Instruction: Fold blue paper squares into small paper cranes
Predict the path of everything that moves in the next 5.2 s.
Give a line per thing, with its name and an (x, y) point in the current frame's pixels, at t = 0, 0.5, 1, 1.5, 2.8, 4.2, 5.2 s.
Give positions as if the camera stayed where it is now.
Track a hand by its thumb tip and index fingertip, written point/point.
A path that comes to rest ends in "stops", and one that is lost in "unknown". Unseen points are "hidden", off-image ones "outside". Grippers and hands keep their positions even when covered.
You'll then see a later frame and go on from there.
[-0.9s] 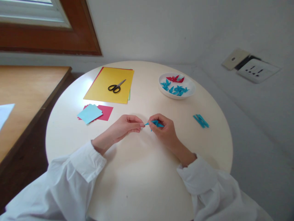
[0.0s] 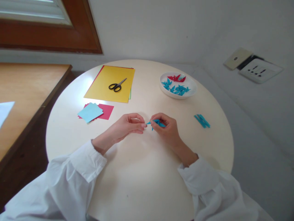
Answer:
small blue folded paper crane: (157, 123) (156, 124) (155, 126) (155, 126) (154, 125) (147, 119) (144, 118)
left hand: (148, 126)/(144, 125) (147, 126)/(144, 127) (149, 125)/(147, 131) (149, 124)/(145, 133) (149, 126)/(146, 133) (143, 122)/(143, 126) (141, 122)/(140, 125)
right hand: (151, 123)/(153, 123) (151, 123)/(152, 124) (149, 125)/(150, 126) (149, 125)/(149, 126) (148, 125)/(149, 125) (147, 120)/(146, 122) (145, 119)/(145, 122)

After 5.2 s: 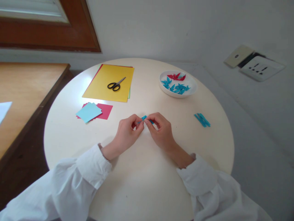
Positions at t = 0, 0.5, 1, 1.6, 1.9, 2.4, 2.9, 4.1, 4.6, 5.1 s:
small blue folded paper crane: (145, 119) (145, 118) (143, 121) (142, 120) (142, 120) (141, 121) (141, 122) (140, 125) (141, 125) (140, 122)
left hand: (142, 123)/(141, 126) (144, 122)/(137, 130) (146, 125)/(146, 112) (143, 121)/(143, 121) (143, 121)/(145, 121) (143, 122)/(145, 122) (143, 123)/(142, 124) (144, 125)/(142, 124) (143, 123)/(140, 122) (141, 121)/(139, 121)

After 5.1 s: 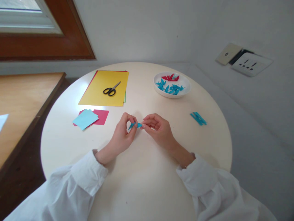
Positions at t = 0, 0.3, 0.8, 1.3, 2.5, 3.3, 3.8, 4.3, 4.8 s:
small blue folded paper crane: (136, 125) (135, 125) (135, 125) (136, 125) (141, 122) (144, 124) (145, 121) (145, 123) (148, 124)
left hand: (136, 124)/(134, 124) (135, 125)/(133, 124) (136, 124)/(133, 123) (136, 126)/(134, 125) (139, 124)/(137, 120) (143, 125)/(139, 119) (144, 124)/(142, 119) (140, 124)/(140, 123) (142, 125)/(141, 127)

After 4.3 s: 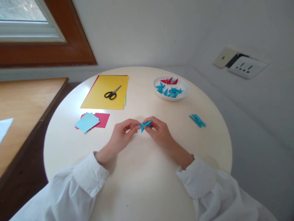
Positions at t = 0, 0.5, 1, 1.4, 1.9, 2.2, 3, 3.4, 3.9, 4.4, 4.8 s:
small blue folded paper crane: (145, 125) (148, 127) (149, 128) stops
left hand: (140, 127)/(140, 125) (142, 128)/(141, 130) (142, 131)/(141, 132) (141, 130)/(141, 131) (142, 134)/(140, 134) (142, 133)/(140, 133) (141, 129)/(139, 128) (142, 130)/(139, 128) (142, 127)/(139, 128) stops
right hand: (145, 127)/(143, 125) (141, 129)/(144, 128) (144, 128)/(145, 130) stops

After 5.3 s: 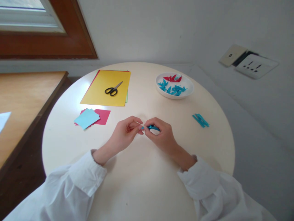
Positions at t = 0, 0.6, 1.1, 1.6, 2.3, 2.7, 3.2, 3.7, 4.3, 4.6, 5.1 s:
small blue folded paper crane: (151, 127) (147, 125) (142, 125) (142, 124) (138, 123) (138, 125) (137, 126) (135, 127) stops
left hand: (145, 127)/(143, 125) (142, 127)/(139, 125) (141, 128)/(139, 127) (140, 128)/(140, 126) (139, 125)/(140, 124) (141, 125)/(142, 125) (142, 125)/(140, 126) (140, 126)/(138, 126) stops
right hand: (146, 127)/(146, 129) (145, 125)/(145, 124) (144, 127)/(144, 129) (145, 125)/(144, 127) (146, 122)/(145, 122) (145, 124)/(145, 124) (144, 126)/(144, 126) (142, 126)/(143, 128) (142, 127)/(145, 129) (143, 127)/(148, 128) (142, 124)/(148, 125)

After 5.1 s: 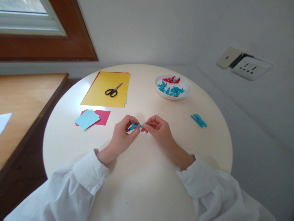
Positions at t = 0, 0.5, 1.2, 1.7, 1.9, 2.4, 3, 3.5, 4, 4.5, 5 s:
small blue folded paper crane: (134, 126) (134, 126) (134, 126) (135, 126) (135, 126) (142, 121) (142, 123) (141, 122) (141, 122) (141, 124) (137, 129)
left hand: (138, 127)/(137, 125) (138, 126)/(136, 124) (138, 127)/(137, 124) (139, 127)/(137, 125) (140, 127)/(139, 124) (141, 124)/(140, 122) (141, 125)/(140, 123) (139, 124)/(137, 120) (140, 124)/(137, 119) (140, 127)/(141, 119) (139, 132)/(142, 132)
right hand: (142, 125)/(148, 125) (143, 123)/(147, 123) (143, 124)/(148, 123) (141, 127)/(147, 124) (141, 127)/(146, 122) (146, 121)/(151, 119) (144, 125)/(151, 121) (143, 123)/(148, 121) (144, 124)/(147, 122) (144, 125)/(147, 123) (142, 131)/(145, 128)

